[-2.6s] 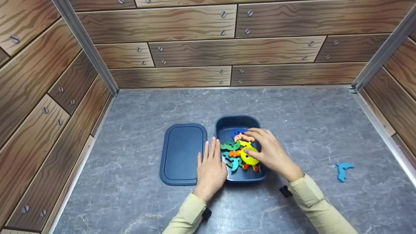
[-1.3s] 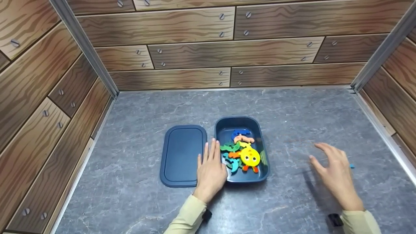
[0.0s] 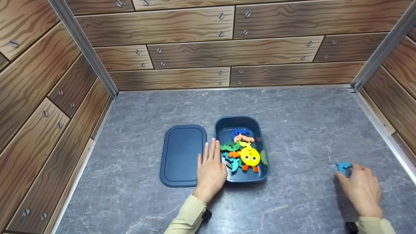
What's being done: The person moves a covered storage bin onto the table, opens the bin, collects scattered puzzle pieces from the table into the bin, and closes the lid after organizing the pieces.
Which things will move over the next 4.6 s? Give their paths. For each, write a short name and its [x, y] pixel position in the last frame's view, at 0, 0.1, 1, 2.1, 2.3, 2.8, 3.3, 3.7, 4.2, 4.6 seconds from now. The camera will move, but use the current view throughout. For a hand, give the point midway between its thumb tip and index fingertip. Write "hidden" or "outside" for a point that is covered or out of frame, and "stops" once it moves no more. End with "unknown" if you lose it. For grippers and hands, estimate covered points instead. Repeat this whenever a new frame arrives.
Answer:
light blue curved puzzle piece: [343, 168] [342, 168] [339, 167] [329, 152] [328, 151] [322, 145] [310, 139] [295, 135] [275, 131] [261, 131]
right hand: [347, 171] [347, 172] [342, 169] [333, 154] [330, 151] [325, 147] [314, 141] [300, 139] [282, 137] [268, 138]

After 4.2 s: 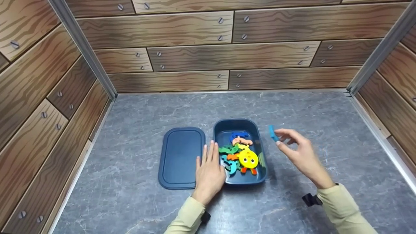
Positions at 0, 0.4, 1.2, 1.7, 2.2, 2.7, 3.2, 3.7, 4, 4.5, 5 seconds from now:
light blue curved puzzle piece: [273, 134] [259, 134] [241, 139] [235, 148] [233, 146] stops
right hand: [280, 140] [267, 141] [250, 147] [245, 146] [250, 145] [237, 158] [214, 168] [193, 177] [195, 177] [204, 176] [206, 174]

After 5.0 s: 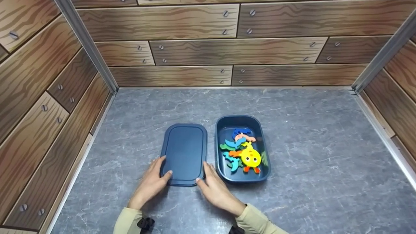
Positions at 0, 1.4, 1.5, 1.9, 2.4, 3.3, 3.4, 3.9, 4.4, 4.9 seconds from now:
dark blue bin lid: [185, 154] [178, 162] [178, 163] [175, 160] [175, 155] [193, 151] [196, 151] [209, 150] [222, 148] [233, 145]
left hand: [175, 165] [160, 169] [160, 169] [156, 168] [156, 163] [174, 160] [177, 160] [189, 159] [202, 156] [213, 154]
right hand: [208, 170] [207, 173] [206, 174] [202, 171] [204, 166] [223, 163] [226, 163] [239, 161] [252, 160] [263, 158]

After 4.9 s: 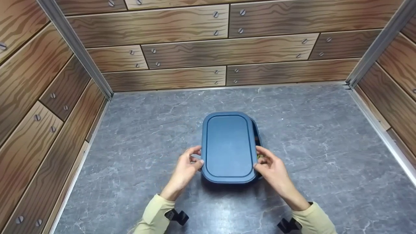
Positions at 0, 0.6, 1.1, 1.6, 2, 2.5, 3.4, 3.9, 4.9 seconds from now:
dark blue bin lid: [229, 146] [236, 146] [237, 146] stops
left hand: [209, 156] [218, 156] [220, 156] [220, 158] [221, 158] [221, 159] [237, 158] [240, 152] [233, 131]
right hand: [260, 158] [267, 156] [268, 154] [268, 155] [267, 156] [268, 158] [250, 151] [243, 151] [242, 129]

